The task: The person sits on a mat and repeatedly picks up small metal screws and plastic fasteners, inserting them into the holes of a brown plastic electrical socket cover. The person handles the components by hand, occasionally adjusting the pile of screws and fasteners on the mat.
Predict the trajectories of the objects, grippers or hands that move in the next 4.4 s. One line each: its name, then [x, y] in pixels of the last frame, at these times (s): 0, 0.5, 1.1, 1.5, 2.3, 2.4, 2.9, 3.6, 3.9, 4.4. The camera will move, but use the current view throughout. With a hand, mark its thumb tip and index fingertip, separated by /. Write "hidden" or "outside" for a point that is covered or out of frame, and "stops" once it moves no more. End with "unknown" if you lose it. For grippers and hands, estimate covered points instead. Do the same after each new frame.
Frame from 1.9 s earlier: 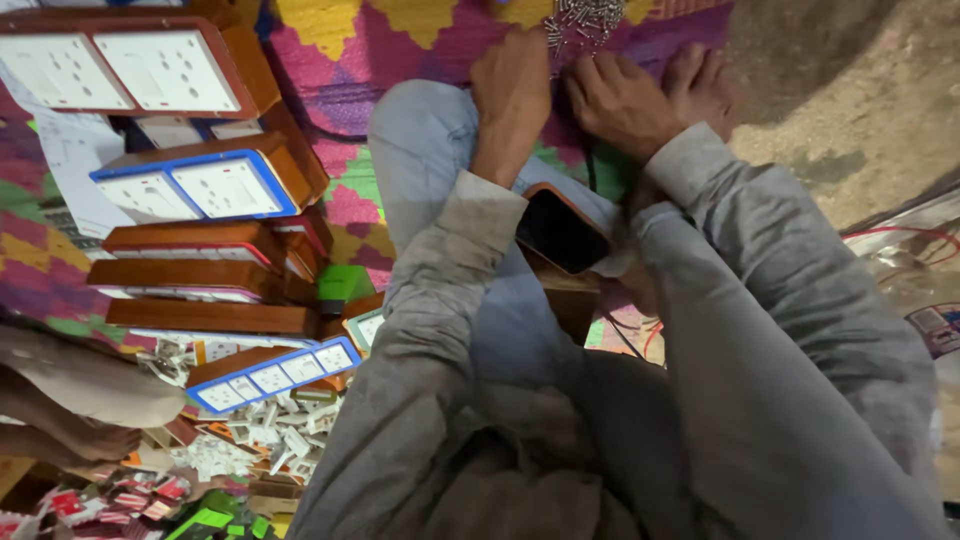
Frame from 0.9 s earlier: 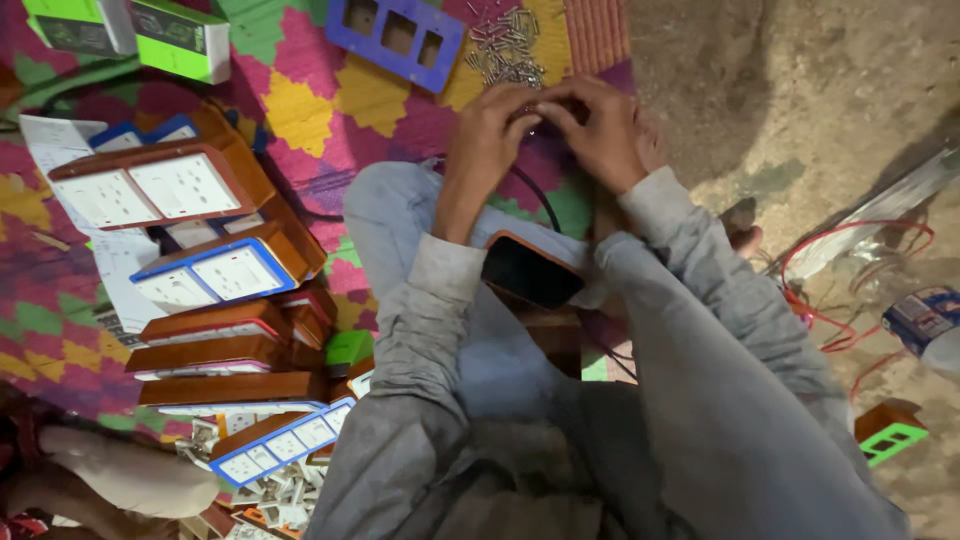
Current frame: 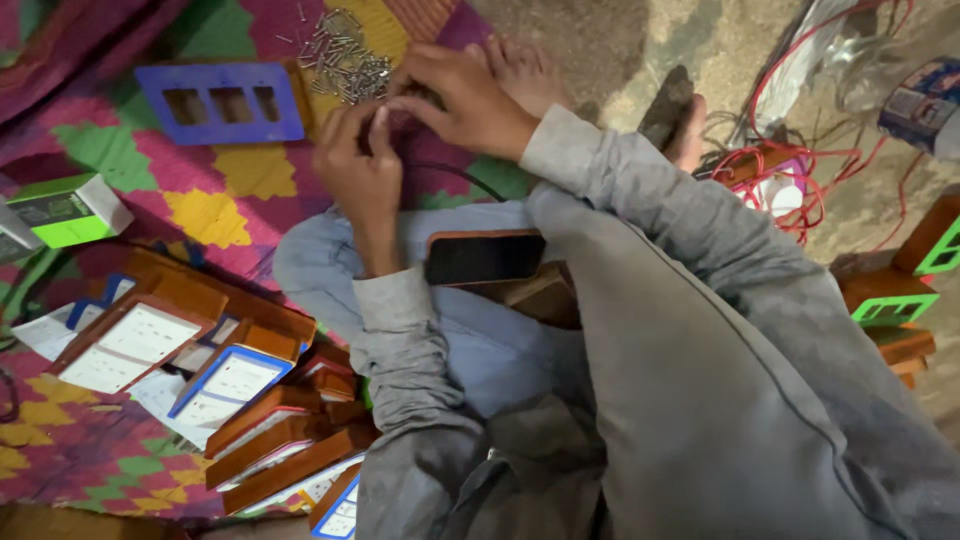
left hand: [380, 111]/[376, 103] [360, 106]/[391, 128] [327, 130]/[347, 139] [328, 131]/[349, 142] [319, 119]/[340, 123] [315, 117]/[340, 126] [297, 106]/[323, 119] [284, 112]/[305, 115] [283, 110]/[307, 117] [289, 109]/[318, 116]
right hand: [398, 108]/[400, 89] [384, 122]/[382, 104] [341, 150]/[340, 127] [333, 144]/[334, 126] [333, 124]/[329, 111] [335, 123]/[327, 108] [320, 115]/[311, 100] [316, 103]/[311, 94] [292, 114]/[281, 94] [304, 120]/[292, 97]

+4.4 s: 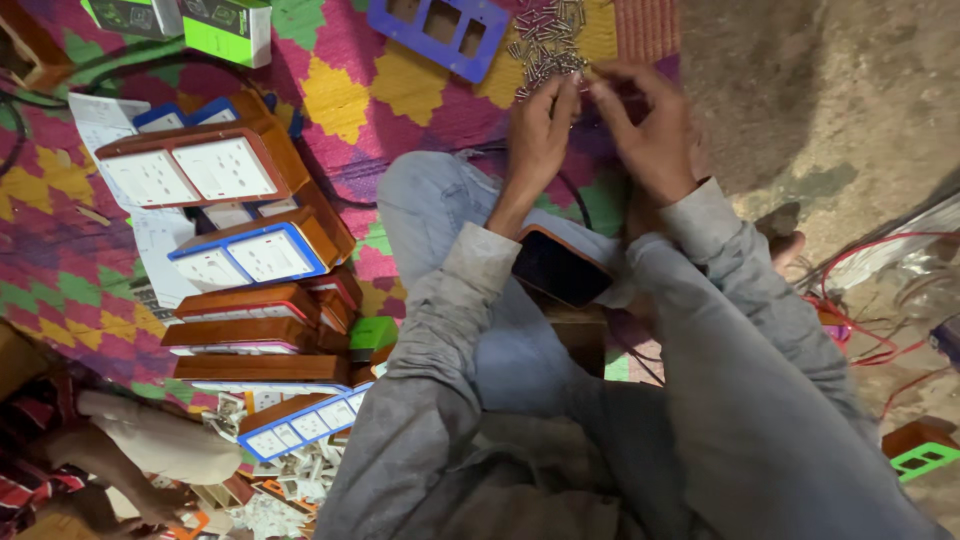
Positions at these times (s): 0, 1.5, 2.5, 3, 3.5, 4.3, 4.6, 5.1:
smartphone with orange case: [561, 266] [561, 266] [561, 266] [561, 266] [561, 266] [561, 266] [561, 266] [575, 298]
small metal screw: hidden hidden hidden hidden hidden [642, 98] [645, 110] [658, 134]
left hand: [574, 81]/[578, 99] [527, 72]/[543, 91] [526, 80]/[522, 92] [569, 114]/[557, 83] [622, 116]/[624, 106] [633, 103]/[629, 104] [644, 137]/[623, 112] [587, 323]/[585, 313]
right hand: [593, 99]/[598, 75] [536, 87]/[535, 76] [589, 119]/[594, 108] [612, 118]/[618, 113] [642, 104]/[659, 99] [653, 102]/[657, 81] [665, 104]/[664, 101] [667, 139]/[668, 134]

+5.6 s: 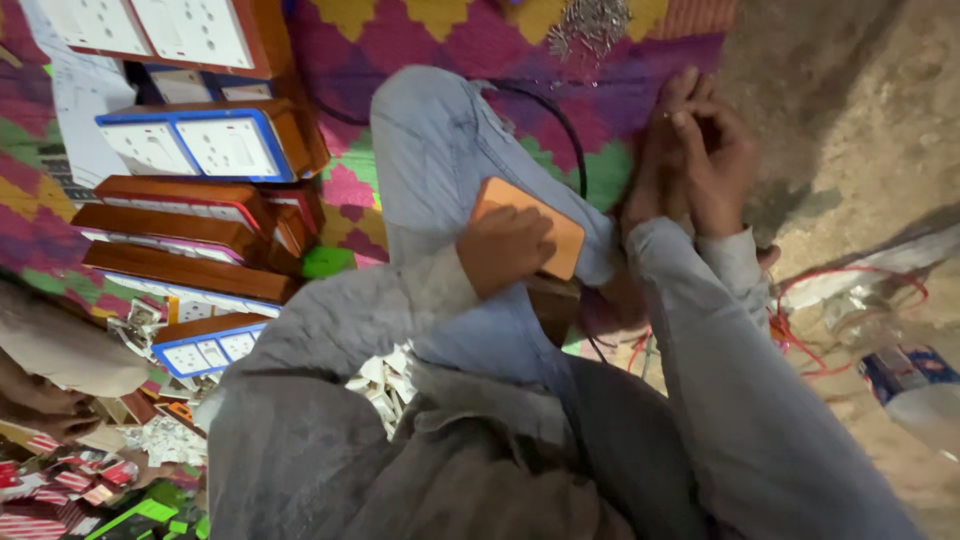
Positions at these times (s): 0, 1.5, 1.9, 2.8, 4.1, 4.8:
smartphone with orange case: [530, 228] [571, 229] [567, 242] [552, 235] stops
small metal screw: [667, 116] [660, 105] [663, 107] [672, 45] hidden hidden
left hand: [538, 257]/[537, 248] [582, 228]/[587, 217] [587, 241]/[601, 239] [661, 51]/[661, 32] [636, 24]/[629, 72] outside/[592, 18]
right hand: [680, 118]/[681, 115] [677, 106]/[676, 103] [678, 110]/[680, 105] [683, 45]/[679, 51] [649, 41]/[649, 41] [625, 8]/[632, 5]

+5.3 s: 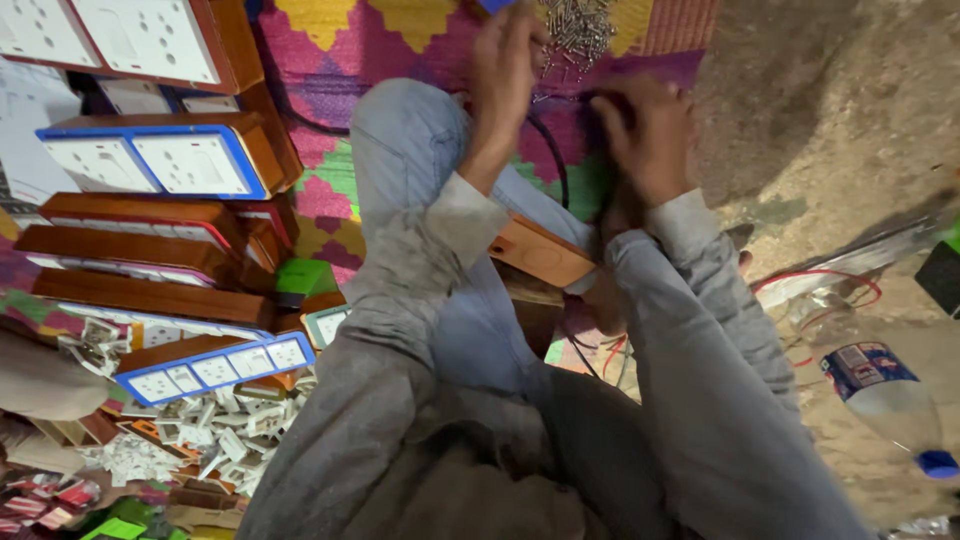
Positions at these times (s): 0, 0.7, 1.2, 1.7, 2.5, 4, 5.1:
left hand: outside/[542, 34] outside/[516, 17] [585, 45]/[583, 35] [622, 80]/[620, 61] [648, 101]/[645, 89] [655, 88]/[645, 84] [601, 38]/[591, 51]
right hand: [601, 100]/[604, 86] [539, 109]/[530, 94] [607, 65]/[604, 60] [650, 74]/[642, 66] [661, 96]/[664, 95] [682, 91]/[684, 78] [640, 61]/[646, 44]

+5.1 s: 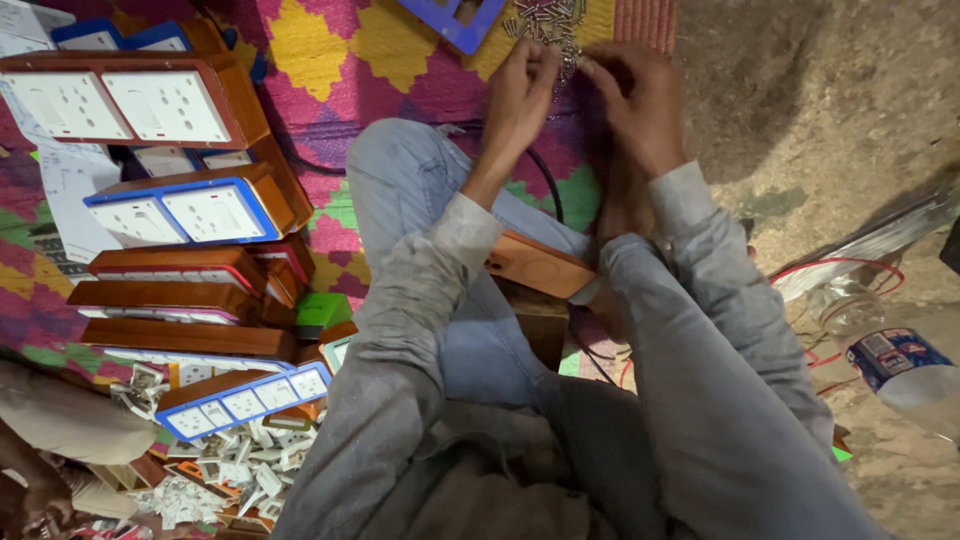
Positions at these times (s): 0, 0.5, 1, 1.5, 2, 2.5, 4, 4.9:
left hand: [556, 50]/[551, 63] [506, 72]/[493, 73] [493, 98]/[495, 104] [506, 110]/[506, 114] [523, 125]/[520, 116] [533, 79]/[527, 69] [522, 126]/[521, 111] [498, 96]/[497, 88]
right hand: [592, 65]/[595, 49] [559, 127]/[567, 116] [546, 123]/[553, 112] [547, 130]/[537, 108] [530, 131]/[539, 111] [570, 72]/[571, 57] [534, 124]/[538, 108] [565, 96]/[568, 83]

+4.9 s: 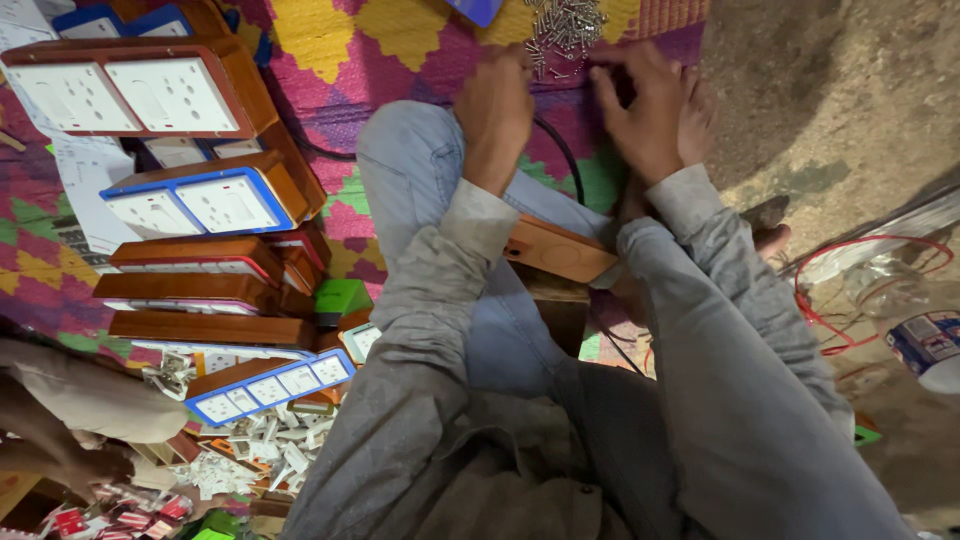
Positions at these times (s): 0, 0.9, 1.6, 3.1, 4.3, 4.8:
left hand: [522, 74]/[521, 65] [510, 55]/[517, 45] [544, 68]/[527, 75] [664, 96]/[667, 81] [640, 59]/[631, 76] [652, 47]/[645, 61]
right hand: [597, 73]/[600, 58] [602, 77]/[607, 66] [614, 81]/[616, 69] [661, 81]/[652, 74] [665, 77]/[678, 44] [653, 75]/[670, 45]

